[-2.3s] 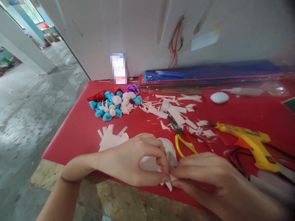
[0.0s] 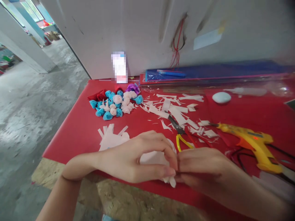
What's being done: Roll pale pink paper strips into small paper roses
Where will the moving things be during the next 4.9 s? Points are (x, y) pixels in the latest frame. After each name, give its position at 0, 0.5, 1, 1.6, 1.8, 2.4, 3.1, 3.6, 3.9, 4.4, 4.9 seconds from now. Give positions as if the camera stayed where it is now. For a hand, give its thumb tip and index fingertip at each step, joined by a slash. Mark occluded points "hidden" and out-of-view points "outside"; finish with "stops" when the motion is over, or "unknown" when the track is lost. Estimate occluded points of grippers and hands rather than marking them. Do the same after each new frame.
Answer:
pale pink paper rose: (171, 180) (180, 181) (190, 174) (190, 151) (187, 154) (184, 161) (183, 181) (184, 187) (183, 188) (181, 179) (176, 164)
left hand: (175, 175)/(176, 175) (177, 179)/(173, 180) (175, 165)/(174, 172) (172, 151)/(172, 150) (172, 149)/(173, 158) (176, 159)/(171, 168) (179, 170)/(169, 182) (181, 187)/(171, 182) (181, 189)/(171, 183) (176, 168)/(170, 170) (165, 157)/(167, 161)
right hand: (171, 173)/(172, 187) (178, 175)/(171, 179) (184, 174)/(177, 177) (183, 154)/(181, 168) (185, 160)/(182, 172) (180, 164)/(173, 171) (179, 185)/(173, 187) (183, 188)/(172, 180) (182, 188)/(171, 181) (185, 181)/(172, 176) (196, 164)/(181, 168)

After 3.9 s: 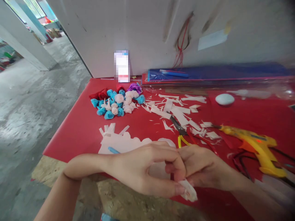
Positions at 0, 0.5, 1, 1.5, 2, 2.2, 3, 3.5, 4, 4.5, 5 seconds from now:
pale pink paper rose: (188, 191) (186, 182) (181, 166) (179, 163) (178, 161) (178, 164) (186, 176) (185, 180) (185, 183) (184, 190) (184, 189)
left hand: (186, 192)/(176, 185) (181, 170)/(175, 172) (170, 158)/(172, 162) (168, 157)/(170, 162) (166, 157)/(167, 160) (167, 163)/(169, 165) (182, 179)/(179, 172) (182, 173)/(183, 174) (179, 168)/(176, 175) (182, 180)/(173, 184) (181, 175)/(177, 183)
right hand: (186, 190)/(175, 182) (189, 184)/(176, 178) (202, 166)/(185, 170) (202, 162)/(183, 167) (203, 159)/(182, 163) (197, 160)/(181, 165) (191, 175)/(180, 177) (189, 175)/(178, 177) (190, 178)/(176, 180) (188, 188)/(175, 190) (187, 185)/(171, 188)

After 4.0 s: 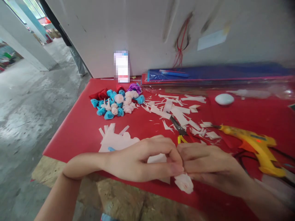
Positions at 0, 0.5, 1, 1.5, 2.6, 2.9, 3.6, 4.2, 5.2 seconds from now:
pale pink paper rose: (184, 183) (184, 189) (183, 189) (188, 186) (181, 152) (181, 153) (179, 156) (175, 160) (176, 162)
left hand: (179, 168)/(176, 175) (181, 179)/(173, 184) (180, 175)/(176, 182) (178, 172)/(183, 183) (180, 155)/(189, 151) (180, 153)/(191, 157) (180, 157)/(199, 159) (185, 167)/(202, 164) (185, 168)/(193, 163)
right hand: (189, 178)/(175, 180) (187, 188)/(175, 190) (186, 185)/(171, 188) (192, 185)/(176, 191) (172, 159)/(173, 157) (169, 156)/(171, 156) (174, 159)/(174, 171) (179, 165)/(175, 169) (184, 166)/(179, 171)

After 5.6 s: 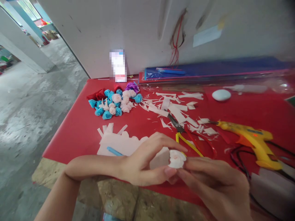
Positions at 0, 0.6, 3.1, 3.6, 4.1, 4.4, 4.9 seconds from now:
pale pink paper rose: (177, 160) (176, 155) (158, 174) (158, 173) (156, 163) (156, 158) (156, 158)
left hand: (182, 173)/(188, 157) (177, 158)/(202, 152) (163, 188)/(185, 202) (166, 189)/(190, 191) (169, 187)/(185, 174) (168, 178)/(183, 167) (170, 176)/(182, 161)
right hand: (173, 167)/(176, 176) (166, 166)/(170, 159) unknown

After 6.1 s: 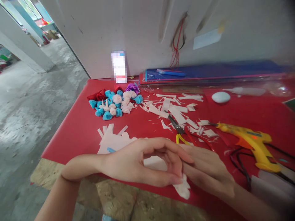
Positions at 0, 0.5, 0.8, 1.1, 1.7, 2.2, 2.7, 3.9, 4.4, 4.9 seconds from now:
pale pink paper rose: (182, 187) (181, 190) (180, 188) (179, 174) (169, 167) (169, 168) (183, 175) (184, 151) (177, 150) (172, 154)
left hand: (179, 182)/(195, 167) (180, 183)/(194, 169) (179, 176)/(192, 167) (169, 156)/(192, 159) (173, 166)/(187, 157) (182, 188)/(186, 153) (178, 176)/(194, 159) (170, 147)/(180, 139) (175, 157)/(178, 151) (175, 163)/(176, 156)
right hand: (185, 165)/(171, 166) (186, 169)/(171, 172) (184, 167)/(172, 169) (183, 155)/(180, 166) (181, 162)/(175, 172) (177, 155)/(171, 166) (179, 157)/(172, 167) (178, 150)/(167, 161) (176, 153)/(170, 167) (172, 158)/(170, 170)

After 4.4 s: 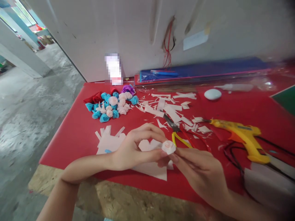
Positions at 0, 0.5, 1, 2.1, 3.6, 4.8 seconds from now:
pale pink paper rose: (169, 147) (164, 152) (174, 156) (175, 165) (176, 175) (169, 154)
left hand: (167, 154)/(169, 148) (167, 160)/(168, 153) (171, 165)/(173, 154) (168, 171)/(173, 164) (173, 174)/(177, 173) (165, 158)/(173, 160)
right hand: (168, 150)/(164, 164) (165, 155)/(163, 167) (170, 158)/(164, 170) (169, 166)/(156, 175) (169, 173)/(163, 185) (167, 156)/(160, 166)

